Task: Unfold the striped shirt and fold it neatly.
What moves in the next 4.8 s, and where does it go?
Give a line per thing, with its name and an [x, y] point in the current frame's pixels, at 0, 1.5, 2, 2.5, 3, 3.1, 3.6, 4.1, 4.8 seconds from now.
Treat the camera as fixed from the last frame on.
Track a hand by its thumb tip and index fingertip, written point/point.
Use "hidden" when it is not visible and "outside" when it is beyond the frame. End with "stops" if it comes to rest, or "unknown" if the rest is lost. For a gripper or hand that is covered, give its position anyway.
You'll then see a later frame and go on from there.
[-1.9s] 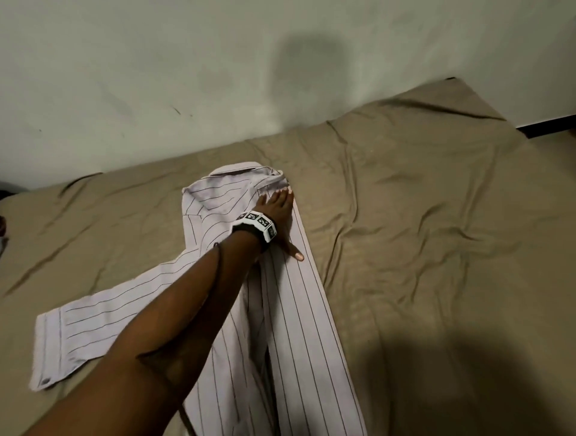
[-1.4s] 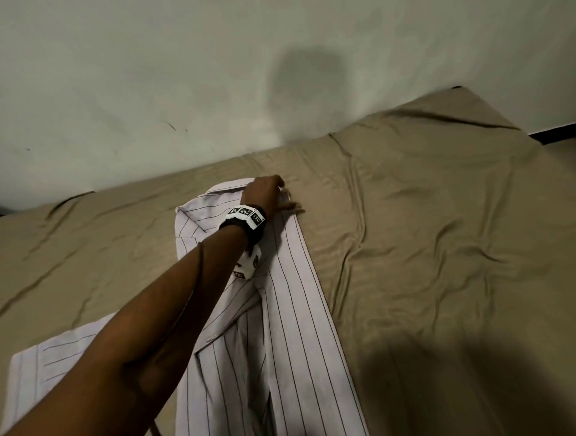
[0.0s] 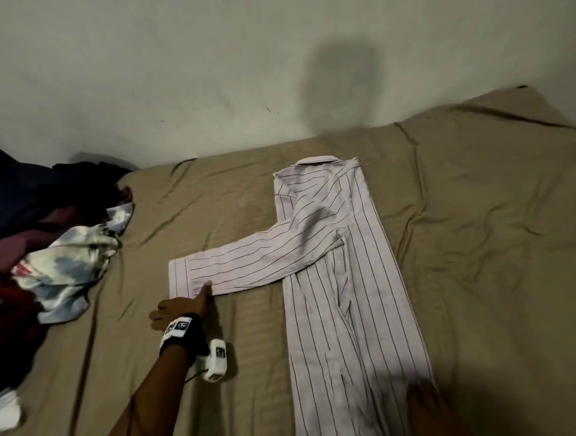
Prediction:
lilac striped shirt: hidden [351, 317] [355, 315] [352, 302] [345, 264] [340, 260] [335, 254] [346, 317] [348, 324]

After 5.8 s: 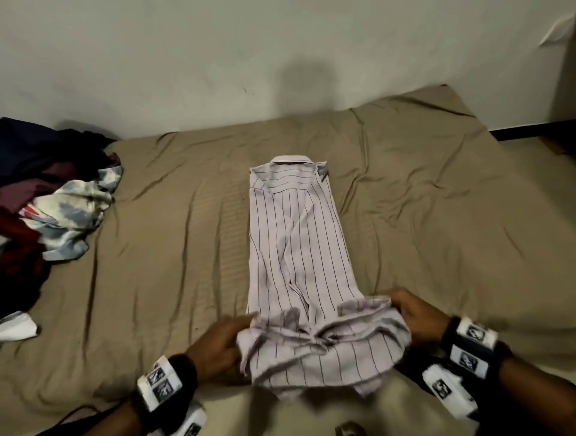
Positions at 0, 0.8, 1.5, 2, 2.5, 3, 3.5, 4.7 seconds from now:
lilac striped shirt: [301, 270] [296, 238] [298, 275] [299, 275] [300, 279] [299, 277] stops
left hand: [261, 336]/[273, 331] [256, 279]/[262, 284] [266, 328]/[265, 336] [264, 351]/[265, 349] [275, 348]/[251, 327] [258, 360]/[270, 333] [238, 359]/[260, 325] [245, 264]/[252, 281]
right hand: [364, 314]/[358, 310] [346, 280]/[343, 281] [354, 318]/[361, 309] [359, 342]/[366, 324] [358, 340]/[369, 318] [356, 345]/[350, 317] [387, 345]/[358, 316] [332, 261]/[339, 258]

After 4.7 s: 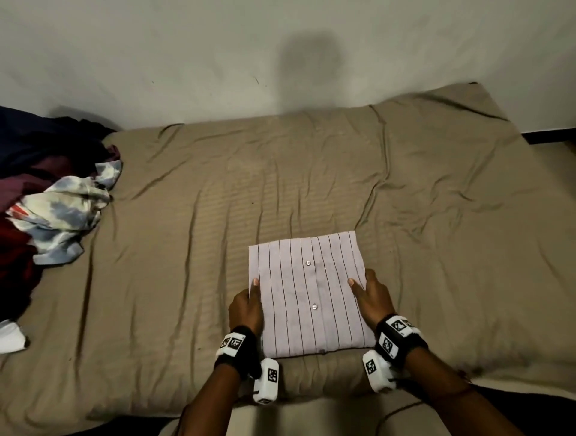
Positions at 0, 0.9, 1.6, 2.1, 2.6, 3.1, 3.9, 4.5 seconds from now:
lilac striped shirt: [311, 292] [312, 300] [312, 298] [318, 291] [320, 322] [319, 319] [320, 326] [319, 321]
left hand: [256, 280]/[262, 297] [255, 308]/[250, 328] [283, 366]/[281, 320] [250, 327]/[256, 306] [265, 290]/[255, 289] [269, 332]/[258, 340] [317, 365]/[305, 365] [310, 368]/[318, 345]
right hand: [351, 280]/[358, 275] [371, 302]/[382, 293] [354, 353]/[356, 312] [396, 310]/[378, 291] [362, 273]/[367, 272] [366, 329]/[374, 324] [347, 361]/[354, 332] [344, 335]/[341, 334]

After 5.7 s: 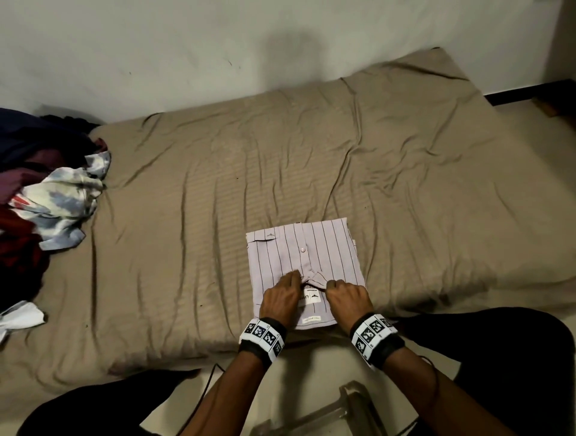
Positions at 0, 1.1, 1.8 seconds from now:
left hand: [299, 313]/[299, 281] [257, 286]/[252, 297] [264, 273]/[270, 278]
right hand: [345, 325]/[338, 311] [363, 273]/[369, 277] [346, 273]/[343, 259]

